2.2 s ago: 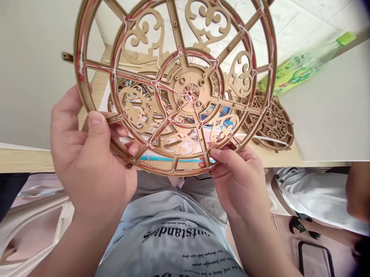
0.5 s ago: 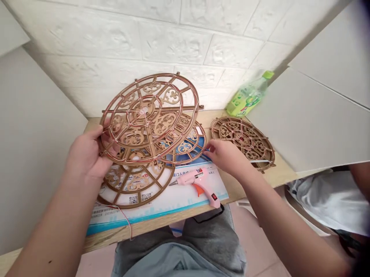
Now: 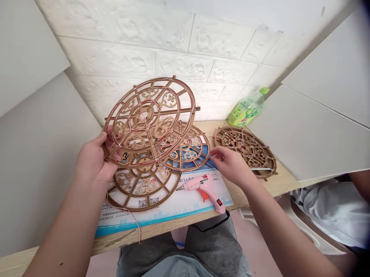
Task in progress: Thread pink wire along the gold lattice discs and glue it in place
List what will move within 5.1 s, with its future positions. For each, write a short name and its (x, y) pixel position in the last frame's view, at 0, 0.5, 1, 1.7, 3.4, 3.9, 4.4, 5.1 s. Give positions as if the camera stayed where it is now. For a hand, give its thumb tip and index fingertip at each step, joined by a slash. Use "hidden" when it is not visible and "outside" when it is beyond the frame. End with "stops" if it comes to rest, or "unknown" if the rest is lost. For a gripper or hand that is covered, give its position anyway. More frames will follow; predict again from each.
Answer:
gold lattice disc with pink wire: (147, 117) (149, 119) (152, 118) (156, 129) (165, 142) (166, 144) (166, 144) (160, 137)
thin wooden stick: hidden hidden hidden (226, 133) hidden (180, 153) (180, 148) (196, 137)
left hand: (107, 135)/(111, 125) (108, 135)/(109, 126) (107, 135)/(111, 126) (111, 135)/(118, 128) (140, 141)/(137, 134) (143, 142)/(136, 135) (141, 142)/(134, 137) (137, 138)/(130, 133)
right hand: (210, 158)/(208, 155) (211, 153)/(210, 161) (190, 149)/(190, 142) (237, 128)/(233, 129) unknown

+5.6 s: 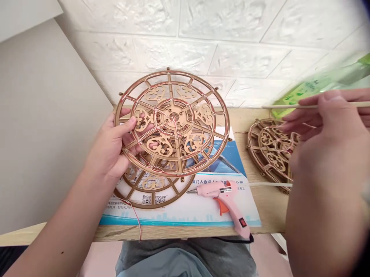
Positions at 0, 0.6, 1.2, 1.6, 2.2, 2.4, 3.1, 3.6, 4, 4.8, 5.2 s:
gold lattice disc with pink wire: (173, 119) (180, 120) (166, 103) (176, 115) (296, 145) (295, 147) stops
gold lattice disc with pink wire: hidden hidden (167, 143) (171, 138) (173, 135) (174, 134) (175, 134) (175, 135) (174, 128) (187, 111) (190, 118)
thin wooden stick: (318, 106) (260, 137) (232, 152) stops
pink hot glue gun: (223, 195) (223, 195) (223, 195) (223, 195) (223, 195) (223, 195) (223, 195) (223, 195) (223, 195) (224, 195) (230, 197)
left hand: (139, 120)/(131, 110) (133, 118)/(126, 108) (121, 114)/(112, 105) (143, 121)/(135, 111) unknown

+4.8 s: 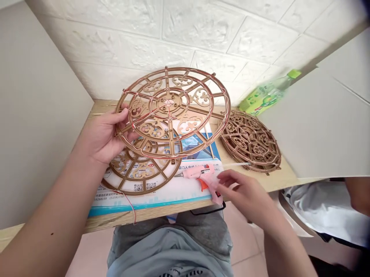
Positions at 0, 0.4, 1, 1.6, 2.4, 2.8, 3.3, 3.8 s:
gold lattice disc with pink wire: (171, 106) (174, 112) (170, 108) (182, 120) (191, 129) (194, 130) stops
pink hot glue gun: (203, 175) (208, 176) (250, 213) (231, 257) (232, 192) (232, 190) (233, 192) (233, 194)
left hand: (129, 115)/(133, 106) (137, 115)/(136, 112) (133, 110)/(127, 108) (150, 122)/(142, 117) (162, 132)/(152, 126) stops
right hand: (213, 178)/(218, 179) (212, 193)/(213, 190) (241, 234)/(231, 224) outside/(207, 266) (219, 198)/(219, 215) (217, 196)/(213, 204) (217, 196)/(213, 206) (216, 196)/(217, 212)

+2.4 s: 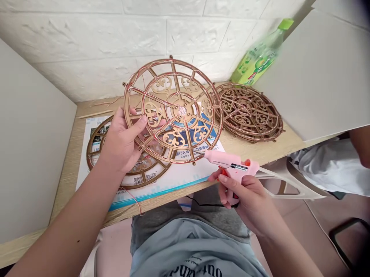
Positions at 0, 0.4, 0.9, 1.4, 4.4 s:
left hand: (148, 119)/(135, 114) (149, 119)/(136, 114) (147, 117)/(134, 112) (149, 117)/(136, 112) (158, 118)/(138, 114)
right hand: (220, 175)/(223, 192) (218, 174)/(216, 183) (218, 173)/(217, 185) (217, 174)/(221, 189) unknown

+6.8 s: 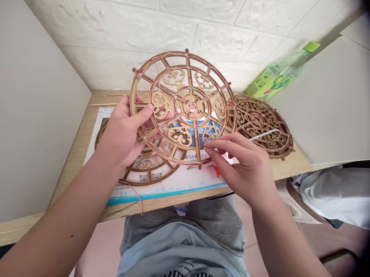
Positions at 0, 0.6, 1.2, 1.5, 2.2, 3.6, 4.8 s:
gold lattice disc with pink wire: (190, 107) (191, 110) (190, 110) (192, 111) (190, 111) (185, 105) (161, 96)
left hand: (152, 107)/(143, 102) (156, 107)/(146, 102) (156, 108)/(147, 104) (156, 109)/(147, 105) (158, 110)/(148, 104) (150, 106)/(141, 101) (136, 101)/(123, 97)
right hand: (211, 150)/(205, 148) (207, 154)/(201, 156) (206, 157)/(200, 160) (206, 156)/(201, 159) (199, 155)/(207, 153) (256, 149)/(250, 151) (234, 102)/(241, 109)

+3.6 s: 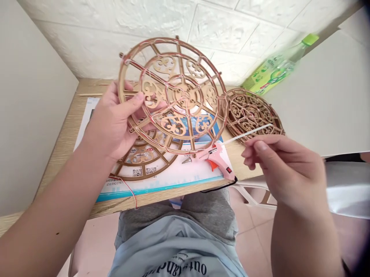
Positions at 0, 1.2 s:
gold lattice disc with pink wire: (180, 95) (154, 86)
left hand: (143, 96)/(131, 89) (126, 91)/(112, 86)
right hand: (251, 142)/(245, 144) (230, 94)/(237, 101)

